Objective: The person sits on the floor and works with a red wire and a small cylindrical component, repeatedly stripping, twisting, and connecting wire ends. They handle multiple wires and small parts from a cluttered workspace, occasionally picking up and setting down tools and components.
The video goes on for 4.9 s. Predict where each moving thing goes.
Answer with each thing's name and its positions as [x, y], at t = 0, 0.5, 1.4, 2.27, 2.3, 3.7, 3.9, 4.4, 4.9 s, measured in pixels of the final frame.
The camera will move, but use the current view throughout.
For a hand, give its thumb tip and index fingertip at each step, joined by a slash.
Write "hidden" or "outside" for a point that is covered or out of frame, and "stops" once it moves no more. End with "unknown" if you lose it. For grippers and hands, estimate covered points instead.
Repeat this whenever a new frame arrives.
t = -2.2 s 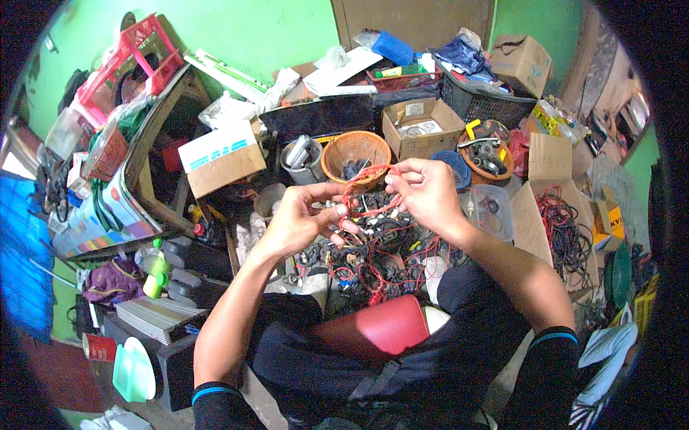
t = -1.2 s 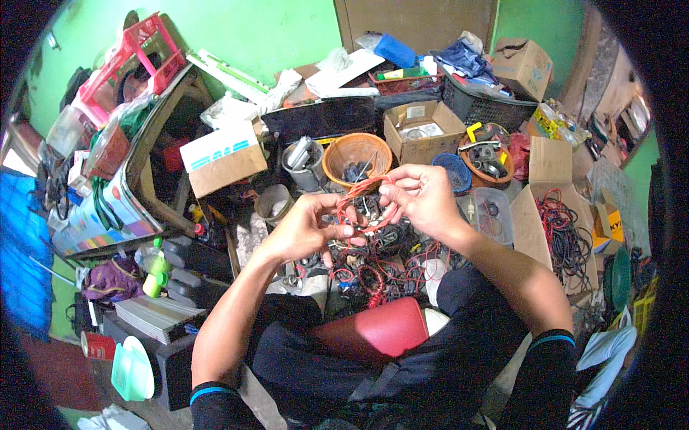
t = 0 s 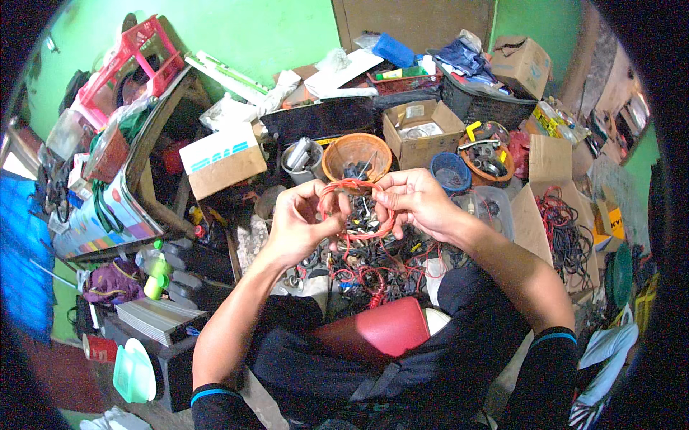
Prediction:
red wire: [353, 185] [364, 175] [374, 189] [394, 168] [393, 168] [428, 199] [421, 216] [412, 189] [411, 205]
left hand: [350, 220]/[331, 212] [338, 213]/[341, 202] [271, 174]/[265, 171] [188, 172]/[178, 167] [190, 173]/[179, 167] [392, 201]/[401, 172] [406, 209]/[423, 188] [159, 245]/[160, 244] [380, 204]/[387, 181]
right hand: [377, 197]/[373, 202] [394, 179]/[386, 186] [424, 156]/[427, 170] [464, 128]/[477, 146] [465, 127]/[478, 145] [428, 137]/[439, 158] [422, 154]/[432, 175] [565, 155]/[561, 160] [407, 151]/[418, 169]

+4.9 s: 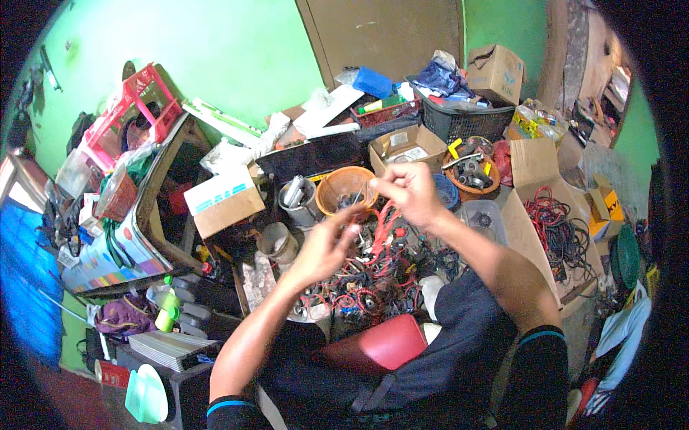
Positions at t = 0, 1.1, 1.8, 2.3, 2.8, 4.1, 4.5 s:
red wire: [383, 228] [365, 222] [381, 226] [395, 200] [449, 207] [333, 202] [337, 206]
left hand: [357, 230]/[362, 210] [172, 262]/[179, 260] [337, 232]/[342, 209] [271, 198]/[275, 201] [272, 251]/[268, 246] [325, 202]/[328, 182] [332, 209]/[331, 189]
right hand: [374, 182]/[386, 196] [534, 174]/[534, 177] [372, 183]/[382, 198] [415, 151]/[421, 166] [460, 167]/[467, 180] [356, 219]/[358, 216] [358, 215]/[361, 210]

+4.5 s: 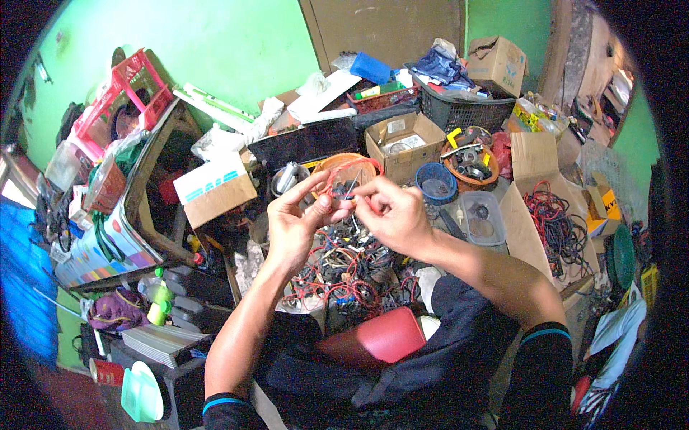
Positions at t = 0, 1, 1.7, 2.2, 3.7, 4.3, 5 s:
red wire: [336, 193] [361, 227] [335, 218] [332, 219] [338, 236] [342, 242] [343, 243]
left hand: [331, 197]/[330, 175] [351, 224]/[347, 221] [256, 245]/[259, 240] [317, 220]/[321, 213] [322, 232]/[322, 232] [330, 238]/[333, 236] [332, 239]/[336, 239]
right hand: [359, 204]/[362, 198] [367, 220]/[365, 224] [557, 123]/[555, 133] [357, 230]/[362, 208] [365, 238]/[362, 233] [359, 248]/[357, 243] [360, 248]/[360, 242]

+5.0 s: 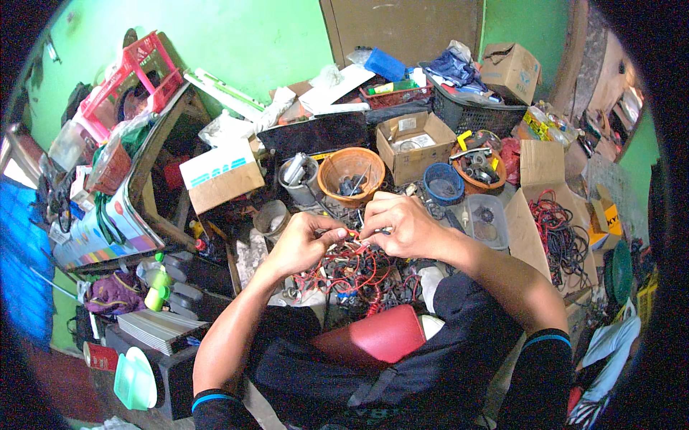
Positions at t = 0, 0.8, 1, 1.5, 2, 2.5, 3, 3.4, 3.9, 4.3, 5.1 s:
red wire: [353, 236] [351, 234] [352, 239] [342, 238] [349, 221] [357, 219] [357, 223] [355, 226] stops
left hand: [343, 232]/[346, 232] [337, 228]/[340, 227] [345, 228]/[346, 228] [319, 216]/[317, 220] [317, 204]/[319, 213] [338, 214]/[324, 235] [347, 220]/[346, 223] [345, 223]/[341, 224] [344, 221]/[340, 224] [342, 221]/[340, 224] [343, 225]/[342, 229]
right hand: [371, 242]/[371, 236] [368, 241]/[368, 233] [363, 240]/[365, 233] [365, 255]/[366, 249] [376, 234]/[376, 227] [373, 227]/[376, 222] [369, 231]/[375, 227] [369, 236]/[373, 231] stops

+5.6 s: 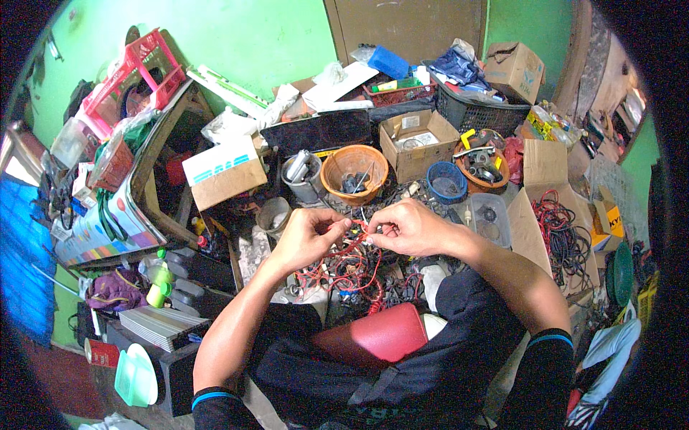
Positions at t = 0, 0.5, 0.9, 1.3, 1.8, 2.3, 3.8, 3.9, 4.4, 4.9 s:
red wire: [361, 230] [362, 236] [363, 237] [363, 236] [361, 222] [356, 220] [335, 171] [326, 195] [340, 203] [360, 202]
left hand: [347, 224]/[344, 228] [349, 230]/[347, 229] [350, 233]/[348, 232] [349, 230]/[347, 232] [343, 209]/[339, 225] [343, 206]/[344, 222] [218, 177]/[226, 195] [232, 180]/[235, 199] [294, 167]/[300, 188] [325, 171]/[331, 189]
right hand: [373, 241]/[376, 233] [374, 249]/[377, 242] [376, 252]/[379, 245] [377, 251]/[378, 244] [378, 226]/[381, 225] [372, 234]/[364, 226] [558, 153]/[563, 163] [562, 180]/[567, 184] [400, 185]/[394, 163] [373, 193]/[361, 186]

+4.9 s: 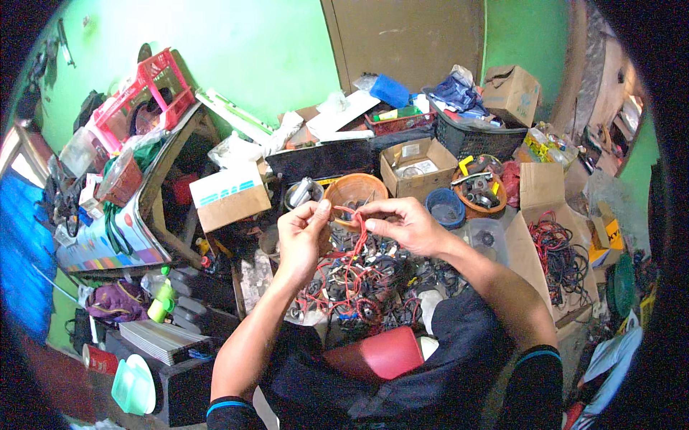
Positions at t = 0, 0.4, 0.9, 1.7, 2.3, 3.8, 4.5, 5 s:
red wire: [358, 231] [346, 198] [329, 232] [330, 227] [334, 216] [327, 226] [299, 241] [276, 285]
left hand: [326, 202]/[332, 218] [294, 203]/[299, 213] [242, 216]/[247, 232] [302, 194]/[314, 198] [293, 193]/[304, 188] [229, 210]/[235, 219] [206, 219]/[206, 230] [164, 260]/[165, 270]
right hand: [370, 223]/[360, 216] [468, 152]/[468, 165] [542, 183]/[546, 194] [382, 222]/[385, 213] [344, 245]/[344, 244] [484, 185]/[498, 185] [476, 254]/[477, 254] unknown

